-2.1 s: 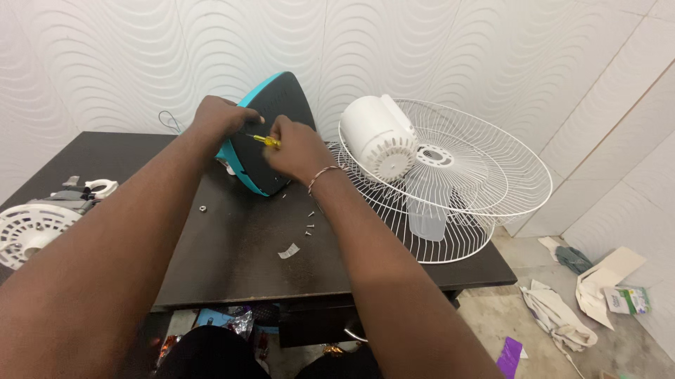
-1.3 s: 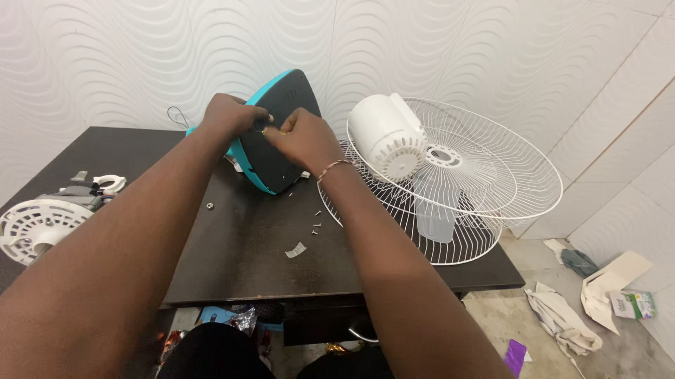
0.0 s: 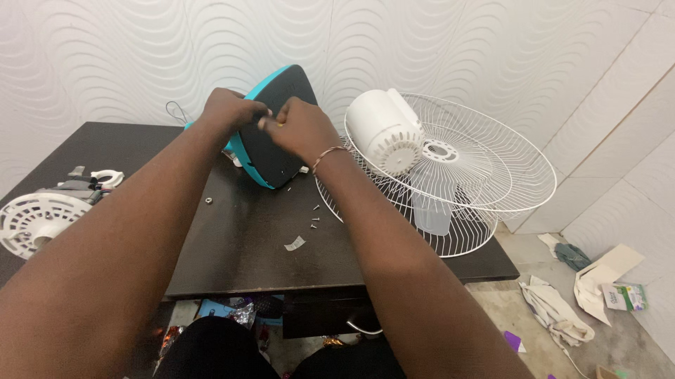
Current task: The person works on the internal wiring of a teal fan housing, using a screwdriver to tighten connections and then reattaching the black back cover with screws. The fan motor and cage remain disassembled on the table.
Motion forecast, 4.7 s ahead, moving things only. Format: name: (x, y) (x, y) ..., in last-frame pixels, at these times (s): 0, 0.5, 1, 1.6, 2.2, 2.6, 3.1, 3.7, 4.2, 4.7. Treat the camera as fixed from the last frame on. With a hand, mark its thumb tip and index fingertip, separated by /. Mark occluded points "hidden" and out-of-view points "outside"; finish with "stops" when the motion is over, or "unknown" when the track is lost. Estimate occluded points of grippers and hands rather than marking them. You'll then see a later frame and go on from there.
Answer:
yellow screwdriver: (274, 124) (267, 124) (266, 127) (262, 119) (262, 118) (256, 119) (260, 119) (251, 119) stops
left hand: (265, 114)/(254, 119) (264, 113)/(252, 118) (256, 111)/(244, 105) (247, 120)/(252, 100) (242, 122)/(248, 101) (241, 127)/(249, 103) (243, 128)/(251, 103) (240, 125)/(248, 99) (240, 127)/(247, 102) (241, 129)/(247, 106)
right hand: (264, 121)/(282, 123) (268, 113)/(285, 129) (268, 129)/(283, 123) (264, 112)/(274, 108) (259, 120)/(275, 114) (259, 115)/(271, 111) (262, 120)/(269, 115) (256, 118)/(273, 120) (257, 112)/(275, 125) (258, 118)/(265, 116)

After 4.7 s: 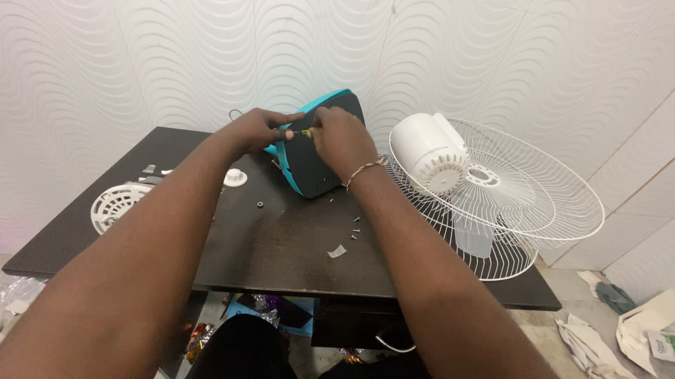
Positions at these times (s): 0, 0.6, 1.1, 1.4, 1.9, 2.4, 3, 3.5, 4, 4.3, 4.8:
yellow screwdriver: (306, 133) (313, 136) (305, 134) (308, 135) (306, 136) (313, 138) (307, 145) (317, 172) (293, 216) (286, 211) (289, 213)
left hand: (294, 139)/(301, 118) (293, 139)/(303, 116) (292, 142)/(301, 118) (292, 139)/(302, 115) (291, 140)/(301, 117) (290, 142)/(301, 118) (287, 151)/(301, 120) (293, 147)/(303, 118) (293, 148)/(289, 111) (292, 145)/(286, 114) (278, 144)/(275, 117)
right hand: (313, 130)/(319, 129) (312, 137)/(327, 135) (311, 126)/(322, 136) (311, 135)/(326, 135) (311, 128)/(323, 136) (314, 141)/(323, 137) (313, 133)/(316, 157) (324, 174)/(322, 186) (294, 219)/(299, 215) (289, 219)/(292, 211) (289, 221)/(290, 210)

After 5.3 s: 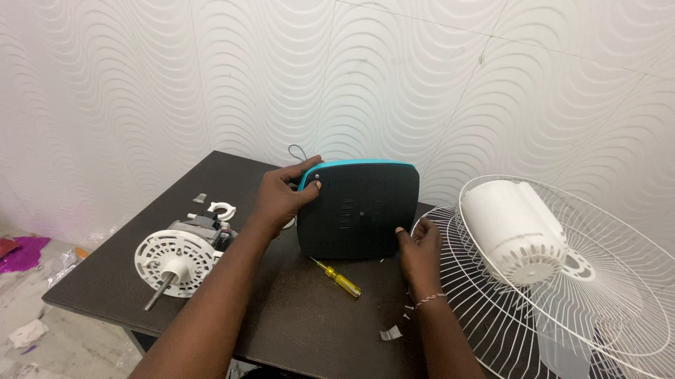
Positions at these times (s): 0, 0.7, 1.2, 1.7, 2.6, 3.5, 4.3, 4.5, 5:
teal fan housing with black back cover: (358, 210) (355, 194) (350, 200) (362, 199) (368, 199) (366, 200) (367, 192) (367, 193) (360, 206)
left hand: (319, 187)/(319, 160) (304, 172)/(298, 150) (298, 186)/(289, 163) (311, 182)/(294, 159) (350, 210)/(303, 155) (339, 207)/(319, 174) (338, 200)/(298, 153) (340, 200)/(303, 151) (332, 218)/(310, 159)
right hand: (399, 228)/(420, 219) (400, 209)/(398, 204) (397, 212)/(396, 208) (406, 210)/(406, 204) (411, 209)/(414, 208) (408, 213)/(416, 217) (342, 274)/(351, 260) (329, 296)/(347, 268) (365, 283)/(371, 273)

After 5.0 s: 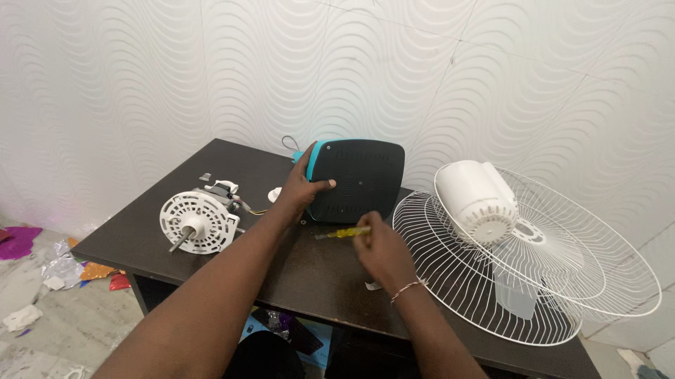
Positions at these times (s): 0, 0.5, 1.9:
yellow screwdriver: (347, 233) (362, 176) (348, 168)
right hand: (360, 236)/(364, 230) (384, 183)/(381, 168) (349, 169)/(353, 167)

